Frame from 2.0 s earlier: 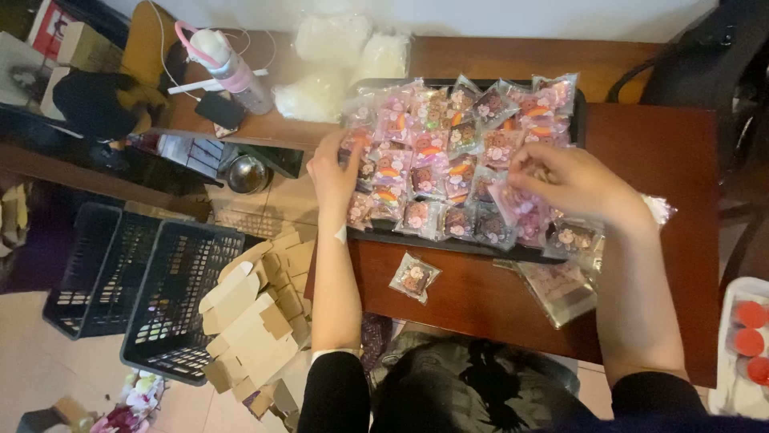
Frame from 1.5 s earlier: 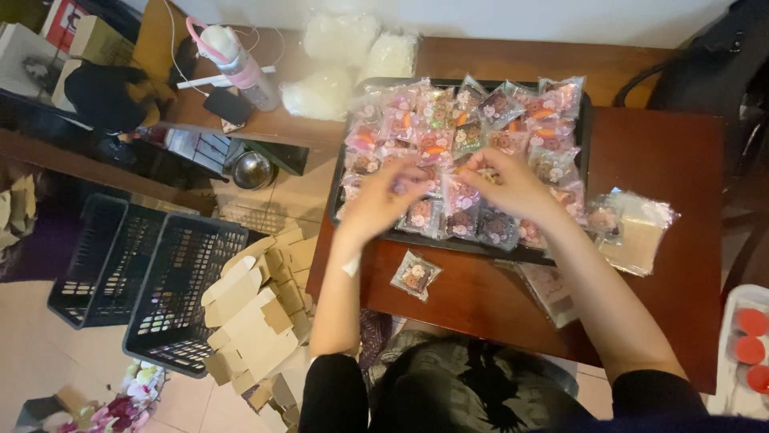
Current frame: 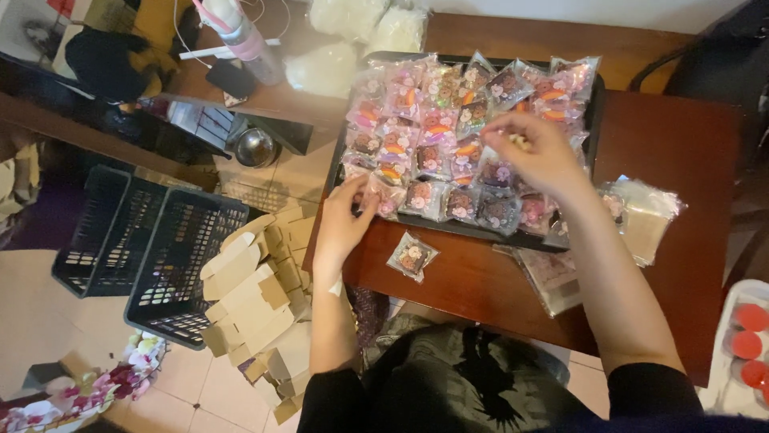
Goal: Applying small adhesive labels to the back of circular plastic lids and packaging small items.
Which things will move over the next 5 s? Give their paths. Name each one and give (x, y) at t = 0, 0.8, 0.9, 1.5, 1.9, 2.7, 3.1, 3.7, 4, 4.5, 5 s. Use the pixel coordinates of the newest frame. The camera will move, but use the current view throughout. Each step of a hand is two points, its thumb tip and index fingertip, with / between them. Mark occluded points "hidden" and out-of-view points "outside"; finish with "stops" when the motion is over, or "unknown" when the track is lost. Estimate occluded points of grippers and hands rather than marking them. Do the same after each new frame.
crumpled white tissue: (519, 142) (692, 111) (675, 113) (631, 134) (576, 140) (483, 151) (480, 152) (529, 108) (645, 101) (638, 140) (605, 172)
bagged dark brown snack: (412, 256) (412, 256) (420, 253) (436, 191) (441, 136) hidden hidden hidden (450, 141) stops
left hand: (374, 197)/(364, 174) (384, 215)/(378, 202) (412, 241)/(400, 227) (435, 195)/(422, 172) (441, 140)/(433, 113) (475, 158)/(477, 146) (471, 154)/(477, 139) (447, 137)/(448, 118) (366, 114)/(334, 89) (376, 125)/(352, 104) (366, 117)/(350, 106)
right hand: (484, 138)/(483, 138) (656, 83)/(648, 100) (638, 92)/(635, 105) (592, 126)/(594, 124) (518, 155)/(526, 122) (488, 157)/(505, 154) (485, 162)/(486, 153) (539, 123)/(537, 93) (636, 110)/(658, 109) (638, 154)/(613, 137) (596, 192)/(594, 155)

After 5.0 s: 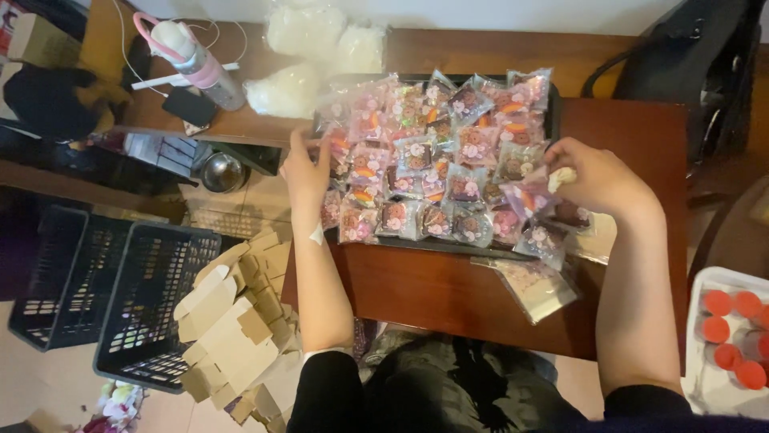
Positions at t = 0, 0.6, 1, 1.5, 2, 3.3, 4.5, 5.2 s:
crumpled white tissue: (561, 178) (551, 183) (555, 190) (572, 183) (574, 211) (588, 158) (553, 186) (575, 159)
bagged pink snack with orange piece: (529, 196) (517, 197) (511, 204) (534, 203) stops
bagged dark red snack: (572, 214) (572, 214) (572, 214) (572, 214) hidden (537, 151) (472, 158) (472, 158)
left hand: (327, 140)/(310, 130) (363, 140)/(348, 118) (502, 223)/(488, 166) (485, 210)/(482, 178) (484, 210)/(485, 188) (424, 165)/(420, 147) (420, 177)/(416, 144) (360, 149)/(316, 119)
right hand: (555, 198)/(550, 162) (543, 197)/(541, 173) (525, 206)/(514, 180) (568, 193)/(548, 178) (570, 242)/(579, 214) (551, 164)/(557, 142) (542, 217)/(548, 179) (548, 173)/(567, 157)

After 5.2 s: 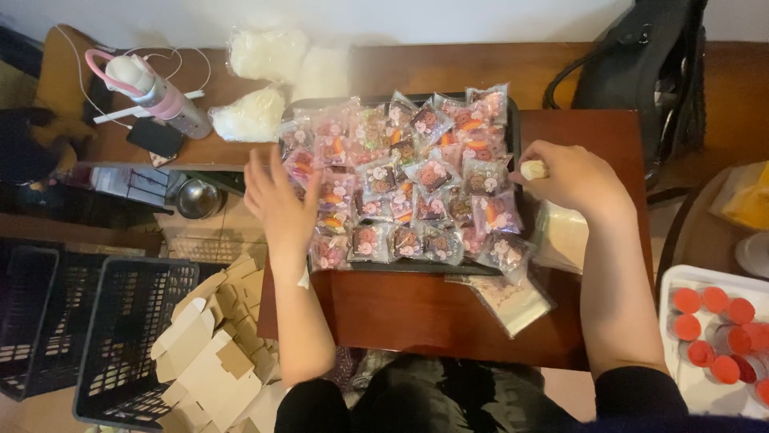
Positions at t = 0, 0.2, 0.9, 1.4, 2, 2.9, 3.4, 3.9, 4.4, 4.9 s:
crumpled white tissue: (533, 170) (537, 169) (521, 155) (505, 140) (523, 229) (572, 199) (573, 206) (574, 198) (556, 216) (537, 230)
stack of clear bags with beige backing: (561, 237) (561, 237) (561, 237) (561, 237) (561, 237) (559, 261) (560, 253) (553, 250) (572, 232) (584, 225)
left hand: (321, 174)/(274, 147) (325, 183)/(284, 173) (333, 178)/(269, 162) (325, 172)/(271, 154) (309, 245)/(266, 223) (298, 237)/(263, 218) (288, 237)/(257, 221) (297, 239)/(263, 220) stops
right hand: (509, 185)/(526, 167) (522, 179)/(534, 168) (497, 172)/(529, 146) (502, 150)/(494, 141) (513, 259)/(519, 220) (544, 208)/(565, 213) (554, 220)/(570, 208) (557, 215)/(576, 196) (539, 220)/(546, 206) (509, 263)/(518, 226)

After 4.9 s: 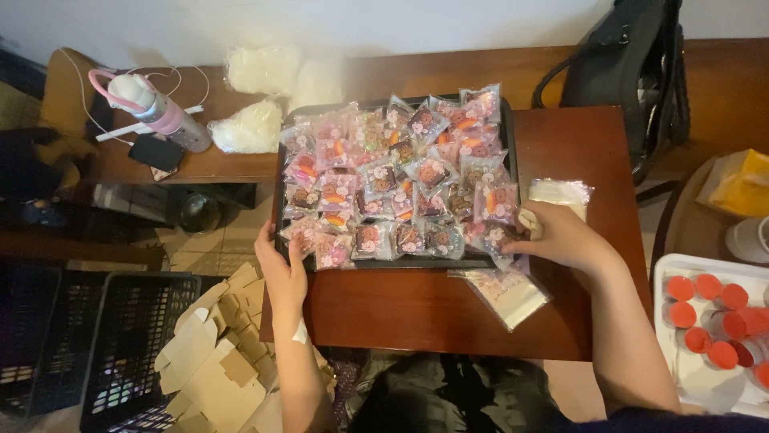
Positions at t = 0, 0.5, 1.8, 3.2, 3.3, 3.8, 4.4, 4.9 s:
crumpled white tissue: (529, 220) (536, 198) (532, 199) (527, 240) (516, 242) (552, 194) (547, 201) (553, 193)
left hand: (294, 239)/(268, 222) (302, 240)/(259, 218) (439, 218)/(430, 181) (458, 247)/(453, 208) (420, 213)/(410, 186) (395, 198)/(370, 152) (390, 195)/(389, 168) (371, 186)/(367, 158)
right hand: (505, 253)/(511, 218) (508, 209)/(528, 198) (523, 198)/(527, 183) (505, 256)/(515, 243) (503, 272)/(500, 235) (537, 197)/(537, 183) (521, 193)/(522, 181) (528, 184)/(530, 176)

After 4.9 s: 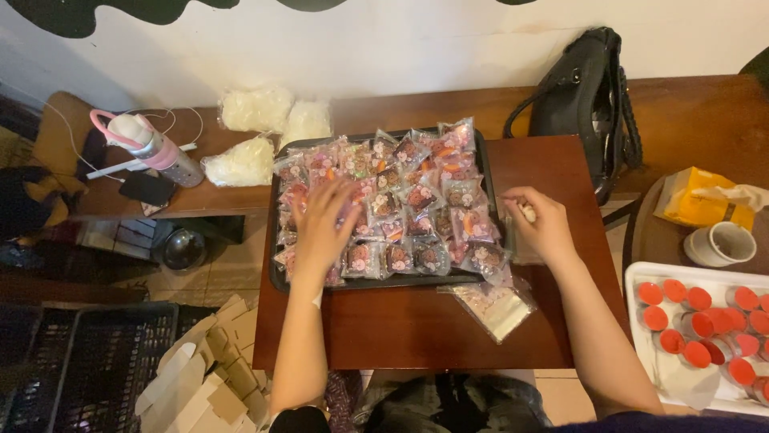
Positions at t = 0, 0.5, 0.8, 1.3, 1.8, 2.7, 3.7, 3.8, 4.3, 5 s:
crumpled white tissue: (526, 213) (512, 220) (509, 224) (521, 223) hidden hidden hidden hidden hidden (511, 295)
pack of clear flower-printed bags: (495, 308) (495, 308) (495, 308) (495, 308) (484, 317) (489, 323) (503, 323) (502, 324) (491, 317) (489, 324)
left hand: (361, 209)/(357, 184) (309, 213)/(271, 220) (301, 208)/(272, 224) (299, 210)/(273, 220) (298, 209)/(272, 220) (299, 210)/(271, 220) (300, 210)/(273, 219) (300, 209)/(274, 219) (300, 209)/(272, 216) (402, 257)/(400, 219)
right hand: (504, 205)/(505, 198) (496, 218)/(505, 215) (492, 221)/(504, 224) (502, 222)/(509, 225) (493, 317)/(512, 294) (503, 320)/(517, 292) (448, 309)/(451, 295) (445, 312)/(446, 299) (451, 325)/(444, 315) (485, 289)/(483, 282)

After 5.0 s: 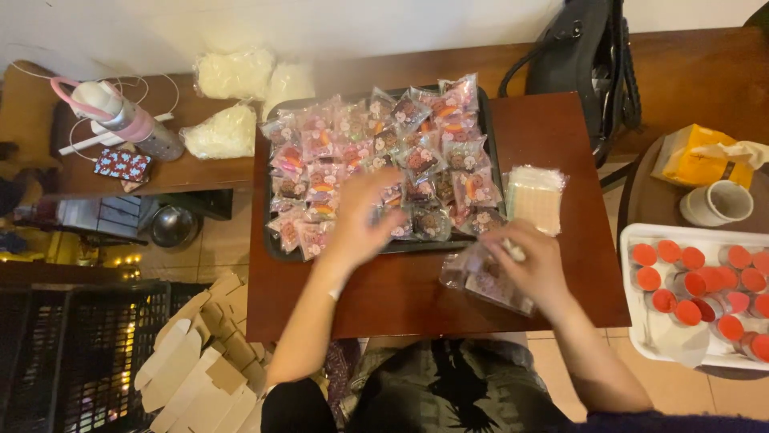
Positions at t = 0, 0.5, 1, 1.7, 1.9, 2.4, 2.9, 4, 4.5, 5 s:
crumpled white tissue: (514, 251) (470, 220) (471, 220) (467, 231) (465, 232) (462, 242) (458, 231) hidden (441, 256) (447, 229)
single small clear bag: (471, 259) (432, 233) (431, 228) (436, 226) (435, 218) (432, 221) (428, 219) (426, 248) (424, 246) (440, 244)
left hand: (403, 217)/(399, 176) (428, 235)/(434, 200) (426, 233)/(434, 210) (428, 228)/(434, 218) (437, 230)/(442, 211) (435, 231)/(441, 206) (422, 216)/(425, 184) (416, 269)/(412, 258) (416, 269)/(421, 229) (452, 262)/(442, 224)
right hand: (488, 247)/(485, 240) (446, 222)/(438, 206) (446, 222)/(449, 207) (443, 232)/(447, 225) (443, 233)/(451, 214) (436, 241)/(441, 227) (437, 235)/(443, 213) (433, 261)/(436, 249) (431, 260)/(439, 250) (453, 232)/(442, 214)

